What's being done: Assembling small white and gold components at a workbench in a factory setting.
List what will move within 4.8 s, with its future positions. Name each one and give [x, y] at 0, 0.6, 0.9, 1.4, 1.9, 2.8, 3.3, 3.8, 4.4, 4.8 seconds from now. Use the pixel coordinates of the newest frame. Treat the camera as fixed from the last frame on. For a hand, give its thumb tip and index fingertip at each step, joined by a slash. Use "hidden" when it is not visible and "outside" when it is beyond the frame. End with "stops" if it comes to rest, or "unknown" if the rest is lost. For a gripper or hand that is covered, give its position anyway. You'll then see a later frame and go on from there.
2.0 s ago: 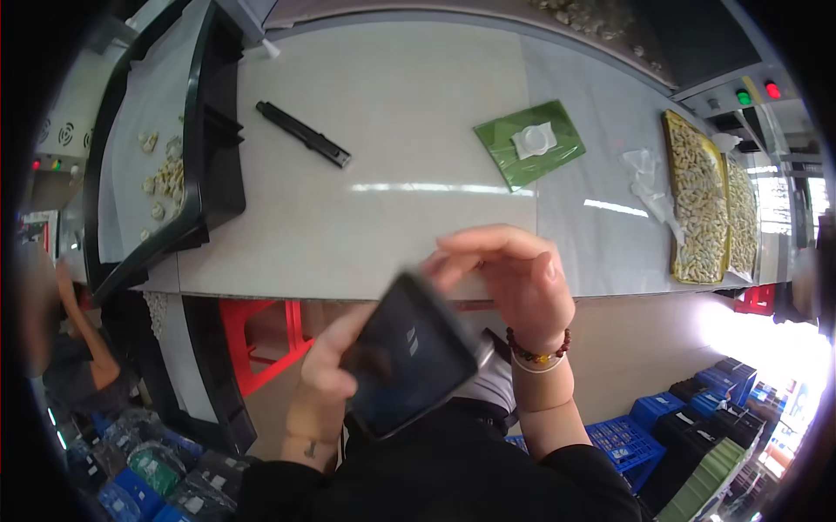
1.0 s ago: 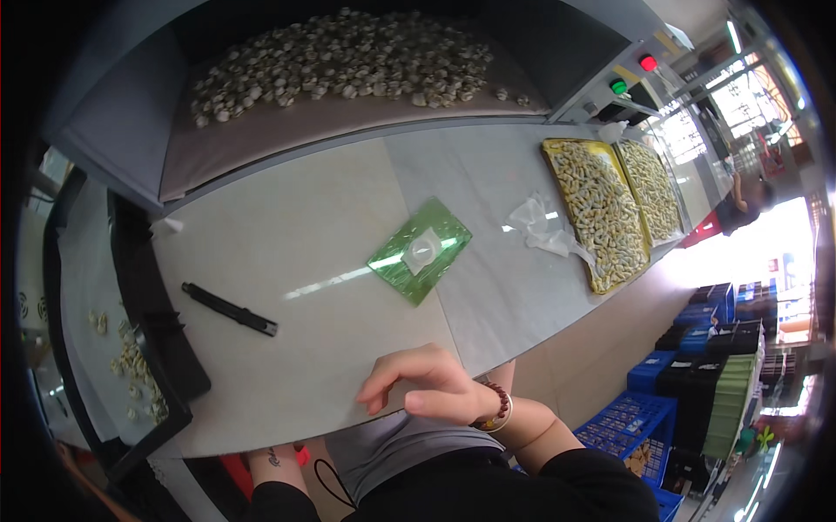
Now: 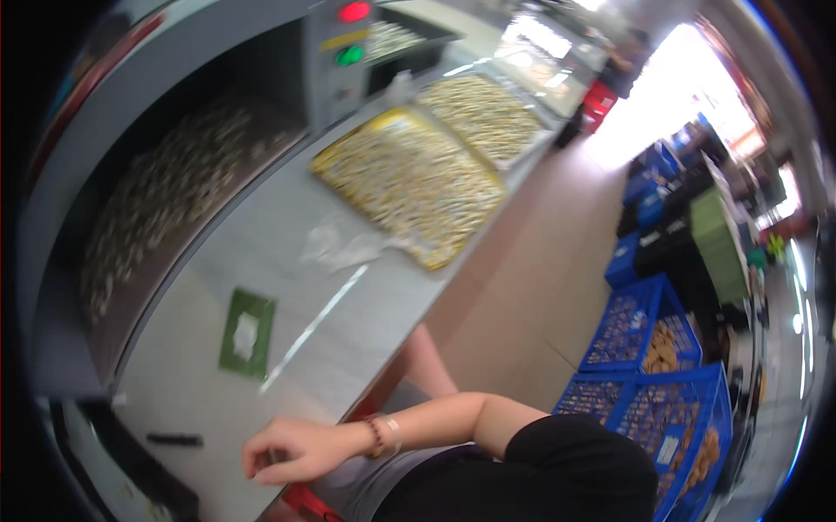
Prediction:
black plastic bin lined with white paper: [111, 470] [111, 470] [111, 470] [111, 470] [111, 470] [111, 470] [111, 470] [111, 470] [111, 470] [126, 492]
left hand: [321, 352]/[315, 331] [408, 255]/[408, 236] [407, 242]/[405, 220] [288, 467]/[272, 451] [268, 493]/[257, 478] [244, 463]/[236, 450] [256, 471]/[246, 458] outside/[316, 514] [169, 435]/[135, 399] [185, 506]/outside
right hand: [266, 479]/[261, 475] [255, 485]/[251, 476] [258, 484]/[248, 475] [263, 460]/[257, 453] [273, 431]/[266, 428] [450, 389]/[453, 388] [417, 356]/[412, 362] [448, 313]/[436, 317] [338, 376]/[342, 372] [329, 354]/[341, 357]

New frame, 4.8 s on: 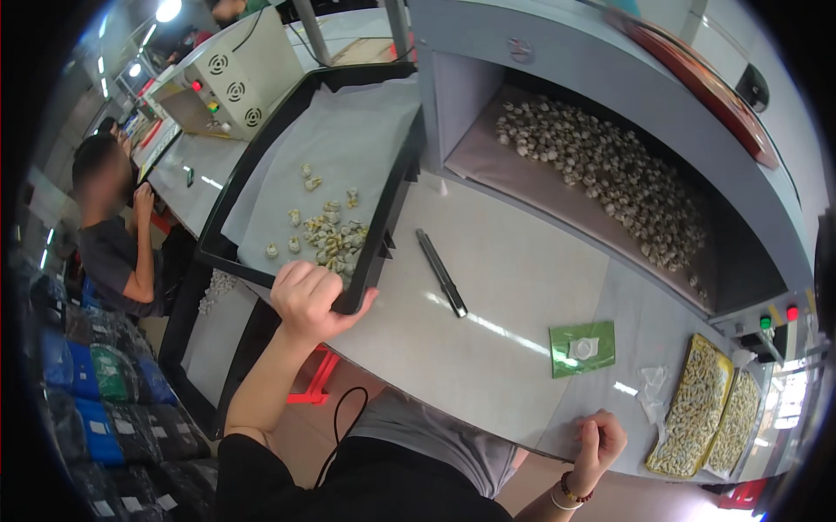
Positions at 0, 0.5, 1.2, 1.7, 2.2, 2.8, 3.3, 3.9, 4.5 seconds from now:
black plastic bin lined with white paper: [320, 183] [319, 164] [321, 189] stops
white and gold figurine torso: hidden hidden hidden [488, 422] [506, 387] [504, 389] [492, 378] [496, 371] [504, 384]
white and gold figurine arm: hidden hidden hidden hidden hidden [624, 410] [596, 349] [590, 351] [521, 385]
left hand: [365, 287]/[329, 301] [306, 265]/[285, 264] [518, 144]/[515, 134] [470, 437]/[494, 421] [492, 374]/[513, 386] [491, 381]/[513, 393] [473, 367]/[500, 380] [478, 359]/[505, 373] [496, 383]/[504, 382]
right hand: [589, 421]/[583, 427] [595, 417]/[585, 428] [602, 432]/[594, 436] [681, 425]/[689, 417] [699, 419]/[702, 415] [623, 412]/[631, 401] [602, 355]/[605, 351] [600, 357]/[600, 353] [530, 392]/[541, 387]

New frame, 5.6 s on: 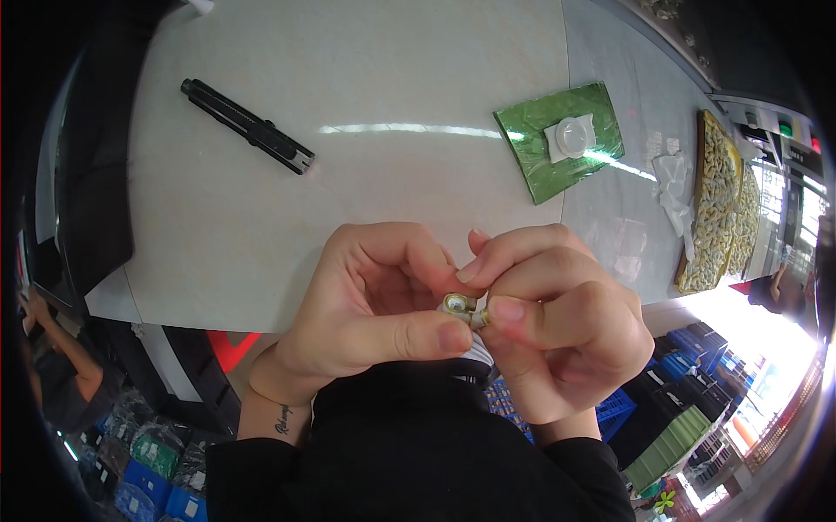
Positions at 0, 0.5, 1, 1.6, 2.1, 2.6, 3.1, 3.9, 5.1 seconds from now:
white and gold figurine torso: [457, 309] [478, 315] [463, 303] [451, 283] [446, 273] [446, 286] [453, 295] [469, 298] [466, 303]
white and gold figurine arm: [481, 316] [506, 326] [469, 283] [476, 251] [465, 238] [475, 255] [483, 279] [503, 280] [487, 293]
crumpled white tissue: [673, 191] [673, 191] [673, 191] [673, 191] [673, 191] [596, 305] [466, 315] [664, 197] [664, 197]
left hand: [456, 344]/[448, 301] [467, 327]/[490, 291] [435, 289]/[487, 283] [401, 253]/[471, 258] [397, 243]/[482, 261] [397, 266]/[469, 264] [420, 314]/[449, 268] [444, 270]/[473, 284] [473, 279]/[452, 301]
right hand: [482, 304]/[528, 329] [793, 264]/[795, 255] [748, 224]/[749, 227] [752, 228]/[750, 235] [702, 209]/[704, 195] [575, 291]/[616, 276] [457, 308]/[488, 291] [689, 214]/[702, 206] [466, 320]/[516, 253]

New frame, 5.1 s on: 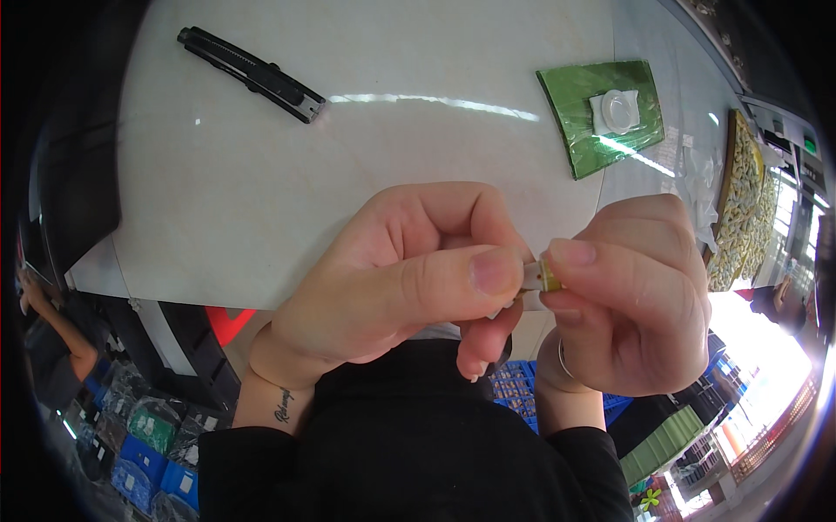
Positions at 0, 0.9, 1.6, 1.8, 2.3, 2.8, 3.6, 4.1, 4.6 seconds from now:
white and gold figurine torso: [515, 287] [462, 237] [439, 222] [417, 228] [409, 234] [406, 256] [397, 246] [391, 244] [419, 232]
white and gold figurine arm: [543, 277] [498, 188] [467, 170] [440, 176] [425, 189] [420, 223] [422, 224] [417, 221] [447, 193]
white and gold figurine arm: hidden hidden hidden hidden [627, 267] [670, 230] [635, 136] [631, 134] [655, 262]
left hand: [540, 258]/[489, 283] [408, 131]/[504, 203] [372, 129]/[486, 187] [346, 145]/[469, 192] [329, 166]/[436, 194] [297, 209]/[427, 226] [335, 195]/[429, 219] [326, 194]/[428, 218] [360, 163]/[457, 206]
right hand: [514, 308]/[586, 230] [765, 230]/[767, 227] [787, 243]/[786, 240] [800, 245]/[799, 239] [626, 279]/[638, 246] [663, 241]/[670, 217] [642, 147]/[651, 138] [646, 147]/[654, 137] [694, 303]/[679, 255]

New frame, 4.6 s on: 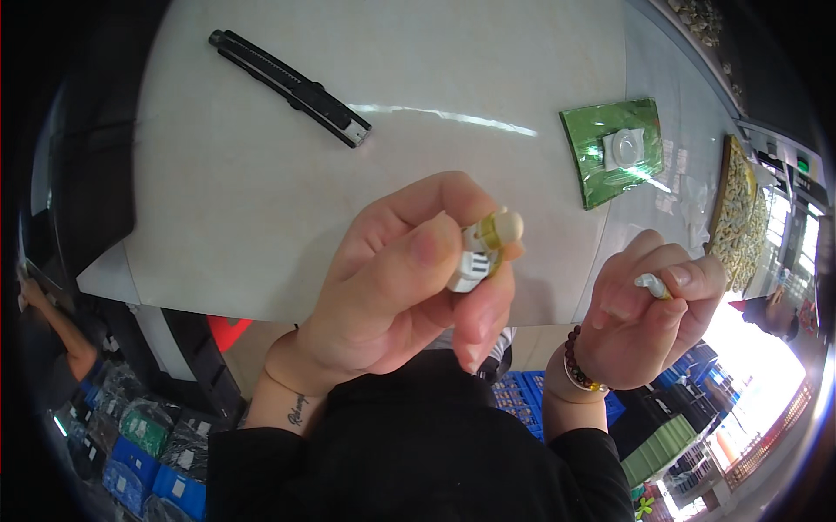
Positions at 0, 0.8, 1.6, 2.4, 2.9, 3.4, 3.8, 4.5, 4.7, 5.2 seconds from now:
white and gold figurine torso: [472, 264] [495, 340] [516, 356] [542, 383] [543, 395] [539, 406] [532, 401] [534, 392] [531, 384] [524, 361]
white and gold figurine arm: [496, 231] [520, 379] [535, 395] [562, 404] [559, 409] [555, 420] [551, 419] [539, 429] [541, 408] [528, 324]
white and gold figurine arm: [653, 286] [625, 323] [566, 366] [567, 376] [567, 386] [564, 393] [561, 400] [560, 408] [560, 393] [550, 350]
left hand: [433, 205]/[496, 238] [496, 384]/[518, 279] [509, 401]/[536, 318] [527, 411]/[546, 345] [516, 379]/[566, 362] [526, 403]/[534, 370] [523, 399]/[566, 376] [528, 419]/[547, 360] [516, 430]/[527, 354] [486, 384]/[518, 297]
right hand: [684, 320]/[673, 279] [650, 347]/[653, 298] [498, 353]/[614, 371] [560, 359]/[594, 377] [556, 367]/[595, 383] [548, 373]/[588, 394] [543, 384]/[592, 395] [514, 425]/[599, 409] [517, 430]/[597, 390] [567, 390]/[602, 342]

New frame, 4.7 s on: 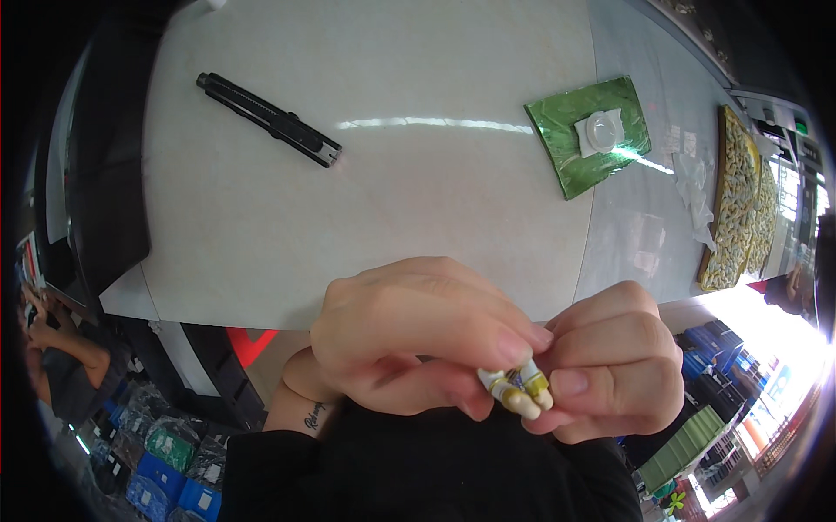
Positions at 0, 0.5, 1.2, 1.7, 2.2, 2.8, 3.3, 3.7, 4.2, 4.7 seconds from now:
white and gold figurine torso: [503, 375] [489, 350] [491, 344] [488, 334] [486, 333] [480, 325] [509, 326] [512, 337] [512, 337] [497, 325]
white and gold figurine arm: [513, 398] [492, 315] [487, 325] [485, 313] [479, 302] [483, 284] [504, 349] [512, 360] [512, 358] [531, 320]
white and gold figurine arm: [534, 384] [516, 339] [520, 335] [513, 330] [511, 319] [513, 296] [528, 350] [532, 354] [531, 353] [549, 327]
crumpled white tissue: [696, 196] [696, 196] [691, 191] [689, 230] stops
left hand: [489, 420]/[497, 345] [451, 373]/[485, 290] [455, 376]/[516, 287] [452, 362]/[518, 286] [445, 357]/[513, 283] [437, 352]/[486, 285] [482, 348]/[547, 288] [487, 358]/[547, 303] [490, 353]/[545, 308] [503, 366]/[518, 290]
right hand: [498, 422]/[571, 380] [541, 380]/[580, 331] [697, 207]/[703, 204] [709, 212]/[708, 227] [733, 247]/[746, 244] [546, 335]/[577, 301] [499, 346]/[543, 316] [496, 365]/[544, 324] [492, 373]/[545, 326] [533, 346]/[564, 289]

